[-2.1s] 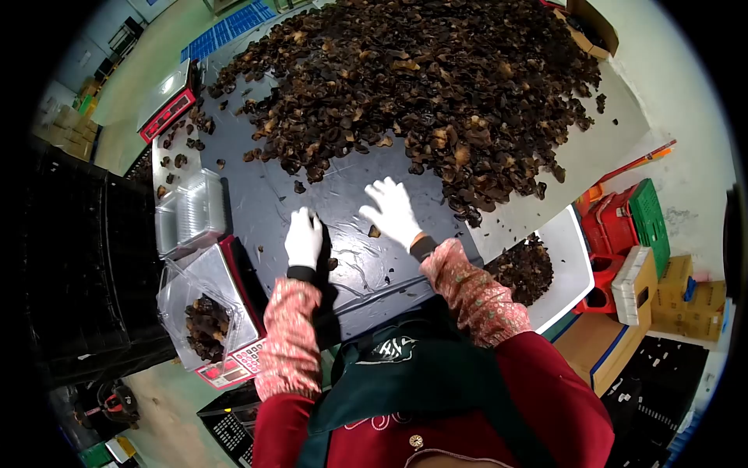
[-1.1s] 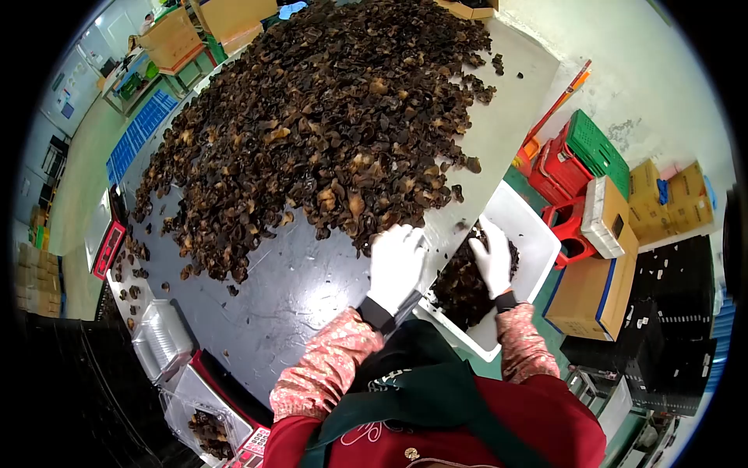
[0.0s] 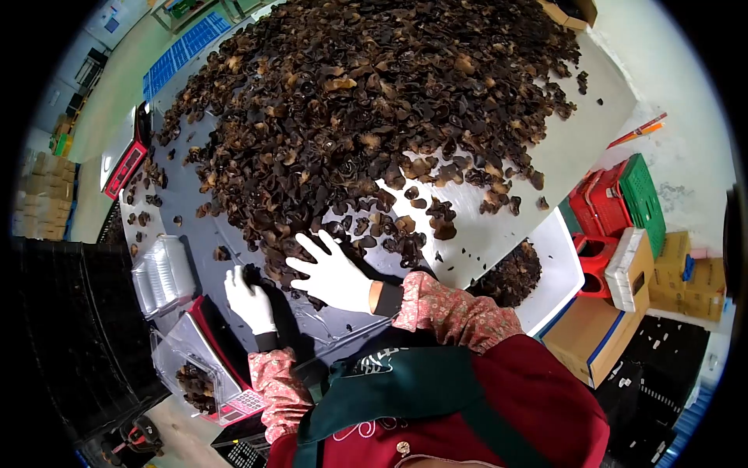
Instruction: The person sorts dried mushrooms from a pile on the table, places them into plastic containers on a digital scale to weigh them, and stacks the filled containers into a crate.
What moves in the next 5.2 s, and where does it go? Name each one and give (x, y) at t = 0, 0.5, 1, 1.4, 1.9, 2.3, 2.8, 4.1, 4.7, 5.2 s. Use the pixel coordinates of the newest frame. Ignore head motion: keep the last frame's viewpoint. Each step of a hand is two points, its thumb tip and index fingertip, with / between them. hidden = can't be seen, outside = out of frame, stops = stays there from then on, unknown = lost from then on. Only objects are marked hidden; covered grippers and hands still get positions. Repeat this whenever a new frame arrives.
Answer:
handful of dried mushrooms: hidden hidden hidden hidden hidden hidden hidden (374, 237) (358, 266) (285, 334)
left hand: (247, 285)/(235, 268) (311, 285)/(301, 271) (414, 272)/(422, 256) (323, 240)/(321, 227) (383, 229)/(383, 212) (373, 232)/(374, 217) (415, 204)/(412, 182) (385, 241)/(377, 241) (350, 269)/(352, 267) (271, 323)/(272, 306)
right hand: (313, 289)/(294, 280) (440, 247)/(451, 230) (441, 226)/(438, 216) (406, 231)/(407, 212) (494, 210)/(483, 206) (437, 189)/(439, 178) (462, 217)/(463, 212) (428, 198)/(433, 177) (517, 265)/(520, 254) (419, 185)/(416, 181)

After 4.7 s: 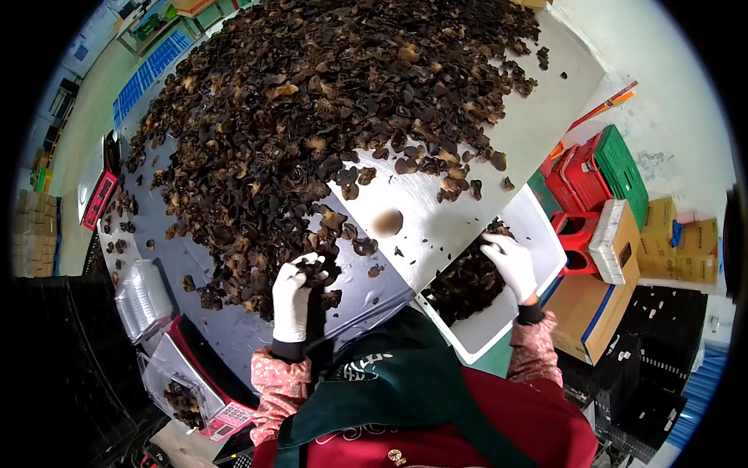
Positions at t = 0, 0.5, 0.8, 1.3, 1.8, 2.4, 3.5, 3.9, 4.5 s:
handful of dried mushrooms: (310, 270) (253, 344) (265, 355) (273, 319) (215, 392) hidden hidden hidden hidden
left hand: (301, 274)/(304, 272) (237, 335)/(238, 318) (259, 344)/(257, 335) (283, 314)/(275, 311) (220, 390)/(214, 388) (243, 347)/(230, 342) outside (208, 452)/(194, 459) (200, 422)/(184, 426)
right hand: (481, 251)/(484, 239) (368, 181)/(365, 177) (383, 221)/(389, 200) (343, 268)/(337, 258) (316, 290)/(318, 281) (250, 342)/(228, 326) (139, 381)/(135, 380) (146, 360)/(140, 341) (168, 382)/(169, 378)

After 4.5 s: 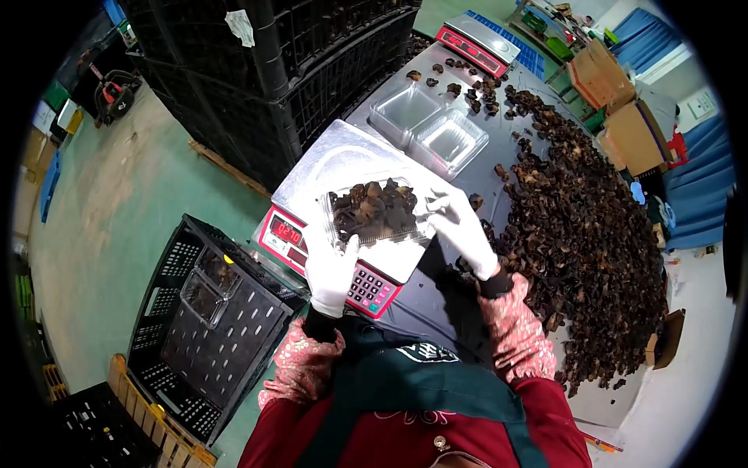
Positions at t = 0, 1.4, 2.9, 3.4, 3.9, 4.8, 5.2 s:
clear plastic clamshell container: (374, 212) (193, 344) hidden hidden (215, 342) stops
clear plastic clamshell container: hidden hidden (424, 122) (394, 171) (372, 195) stops
handful of dried mushrooms: hidden hidden hidden (449, 272) (449, 272) (449, 272) (464, 267)
left hand: (348, 244)/(320, 209) (184, 349)/(183, 348) (473, 138)/(467, 136) (416, 208)/(417, 208) (455, 287)/(468, 271) (514, 304)/(533, 289) (477, 278)/(484, 264)
right hand: (436, 210)/(432, 207) (289, 361)/(284, 356) (492, 348)/(491, 339) (481, 233)/(481, 221) (514, 287)/(511, 272) (545, 371)/(561, 362) (509, 298)/(521, 277)

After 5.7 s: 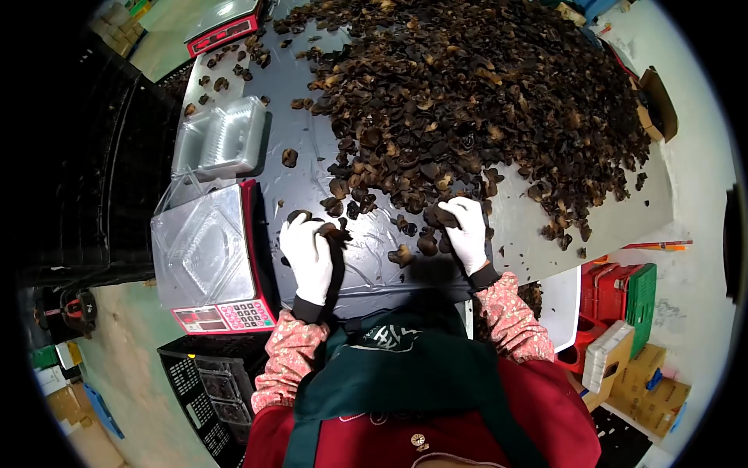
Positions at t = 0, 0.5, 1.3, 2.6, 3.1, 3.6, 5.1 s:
handful of dried mushrooms: (318, 228) (195, 265) (202, 268) (202, 268) hidden hidden hidden
small bunch of dried mushrooms: (441, 216) (231, 226) hidden hidden hidden hidden hidden
small bunch of dried mushrooms: hidden hidden (304, 238) (313, 249) (184, 296) (179, 275) hidden
left hand: (320, 238)/(322, 225) (185, 271)/(178, 269) (300, 260)/(283, 236) (314, 266)/(299, 249) (177, 293)/(178, 287) (180, 276)/(167, 265) (314, 286)/(312, 277)
right hand: (446, 219)/(444, 205) (239, 235)/(226, 216) (357, 238)/(356, 227) (331, 256)/(316, 227) (309, 249)/(298, 237) (186, 240)/(181, 225) (287, 166)/(279, 158)

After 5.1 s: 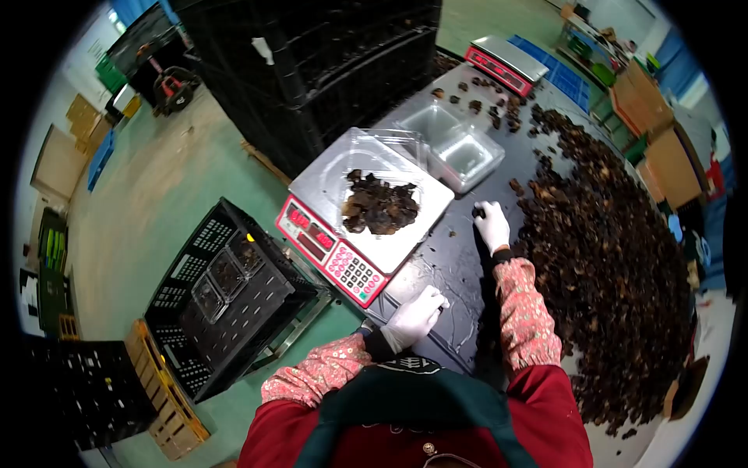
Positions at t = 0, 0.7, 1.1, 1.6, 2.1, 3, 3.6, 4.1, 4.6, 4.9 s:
brown dried mushroom piece: hidden hidden hidden hidden (482, 351) (482, 351) (482, 351) (482, 351) (487, 337) (477, 324)
left hand: (438, 313)/(444, 306) (341, 192)/(345, 177) (347, 204)/(357, 187) (369, 218)/(353, 176) (373, 218)/(366, 180) (477, 311)/(485, 308) (495, 329)/(501, 318) (487, 326)/(491, 326) (491, 354)/(490, 340) (476, 331)/(478, 321)
right hand: (479, 217)/(478, 206) (369, 206)/(357, 184) (489, 197)/(471, 194) (411, 208)/(422, 186) (420, 268)/(427, 249) (531, 347)/(530, 338) (539, 386)/(535, 380) (525, 378)/(538, 373) (530, 372)/(531, 367) (517, 346)/(516, 340)

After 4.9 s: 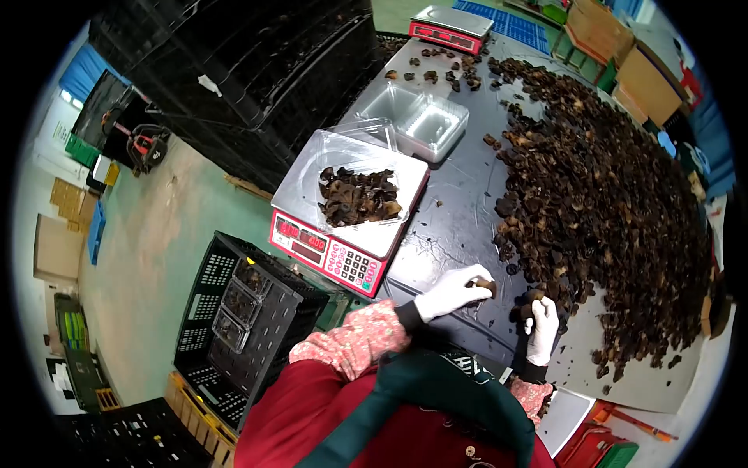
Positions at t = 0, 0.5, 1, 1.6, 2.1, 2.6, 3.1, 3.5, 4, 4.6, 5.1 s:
brown dried mushroom piece: (483, 285) (313, 200) (397, 267) (405, 278) (470, 271) hidden hidden hidden hidden hidden hidden
few brown dried mushrooms: (532, 304) (406, 193) (419, 196) hidden hidden hidden hidden hidden hidden hidden hidden
left hand: (482, 292)/(483, 281) (326, 202)/(317, 191) (398, 266)/(402, 257) (406, 275)/(408, 273) (466, 280)/(466, 259) (402, 286)/(403, 277) (395, 288)/(399, 279) (473, 296)/(481, 291) (496, 291)/(496, 293) (425, 276)/(434, 273) (284, 212)/(297, 209)
right hand: (532, 299)/(530, 293) (412, 193)/(412, 183) (423, 181)/(417, 178) (415, 163)/(405, 159) (483, 269)/(479, 262) (386, 179)/(385, 163) (399, 163)/(398, 163) (541, 298)/(533, 288) (532, 299)/(523, 284) (470, 258)/(466, 255) (448, 219)/(452, 221)

